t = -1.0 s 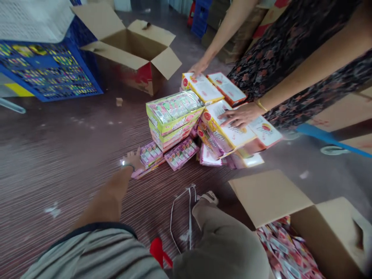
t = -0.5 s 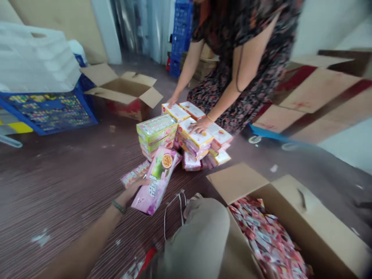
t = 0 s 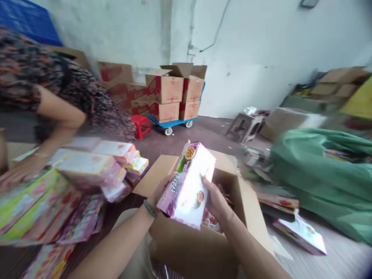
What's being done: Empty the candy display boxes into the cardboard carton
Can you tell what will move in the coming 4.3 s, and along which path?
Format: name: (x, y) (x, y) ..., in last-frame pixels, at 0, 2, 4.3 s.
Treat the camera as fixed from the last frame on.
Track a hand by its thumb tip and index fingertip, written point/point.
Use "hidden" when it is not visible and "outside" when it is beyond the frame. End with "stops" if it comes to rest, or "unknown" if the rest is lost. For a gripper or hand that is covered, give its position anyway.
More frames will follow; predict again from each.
purple passion fruit candy box: (187, 184) (193, 174) hidden
left hand: (177, 177)/(186, 178) (182, 168)/(188, 168) (118, 231)/(96, 243)
right hand: (199, 177)/(193, 176) (201, 188)/(214, 173) unknown

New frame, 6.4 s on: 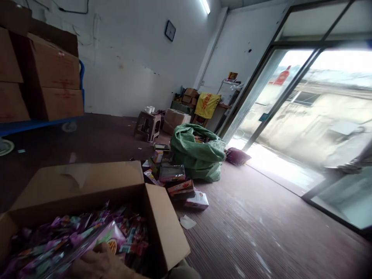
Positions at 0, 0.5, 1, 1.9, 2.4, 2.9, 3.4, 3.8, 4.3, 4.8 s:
purple passion fruit candy box: hidden outside outside (52, 242) (90, 237) (73, 257) outside outside (52, 247) (57, 229)
right hand: outside (81, 254)/(93, 249) (88, 219)/(95, 223) (98, 246)/(106, 209) (102, 225)/(112, 202) (122, 203)/(110, 203) (84, 225)/(79, 260) (94, 223)/(114, 234) (95, 241)/(113, 193) (96, 234)/(116, 191)

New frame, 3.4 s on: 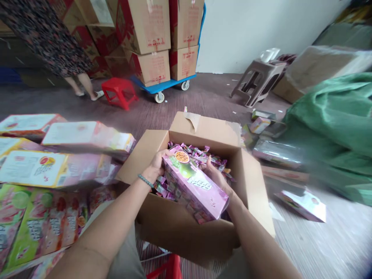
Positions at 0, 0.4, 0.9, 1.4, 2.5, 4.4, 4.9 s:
purple passion fruit candy box: (195, 184) (197, 181) (188, 157) (193, 149) (259, 130) hidden hidden
left hand: (173, 155)/(181, 153) (174, 157)/(180, 154) (163, 143)/(169, 141) (145, 128)/(162, 125) (155, 138)/(165, 145) outside outside
right hand: (207, 155)/(200, 173) (207, 157)/(217, 172) (213, 169)/(220, 144) (213, 165)/(229, 143) (295, 155)/(280, 139) unknown

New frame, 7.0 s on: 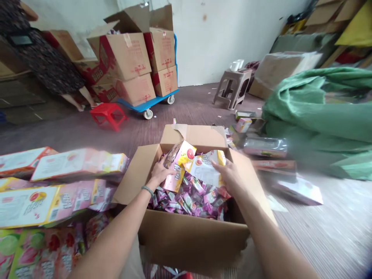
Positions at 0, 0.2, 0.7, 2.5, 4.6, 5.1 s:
pink and yellow grapefruit candy box: (180, 165) (176, 159) (185, 164) (193, 168) (184, 156) (218, 187)
left hand: (177, 171)/(170, 156) (174, 160)/(174, 156) (155, 150)/(165, 154) (169, 155)/(175, 150) (162, 156)/(164, 156) (195, 189)/(199, 191)
right hand: (210, 158)/(211, 157) (215, 164)/(207, 153) (197, 166)/(215, 147) (219, 153)/(214, 154) unknown

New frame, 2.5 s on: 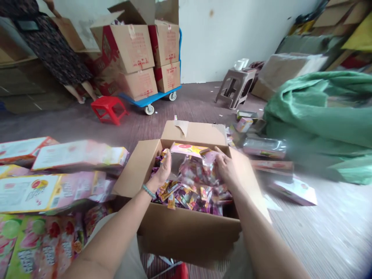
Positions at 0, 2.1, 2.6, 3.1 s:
pink and yellow grapefruit candy box: (194, 163) (185, 151) (217, 182) (197, 157)
left hand: (171, 149)/(176, 145) (164, 150)/(165, 150) (195, 184)/(198, 186) (170, 157)/(174, 157)

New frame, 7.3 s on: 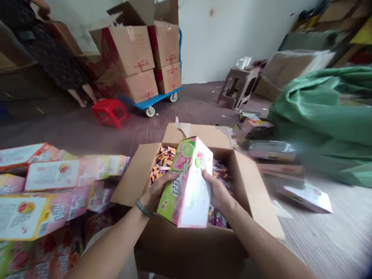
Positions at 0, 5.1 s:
green guava candy box: (186, 182) (200, 156)
left hand: (180, 178)/(186, 175) (163, 153)/(170, 164)

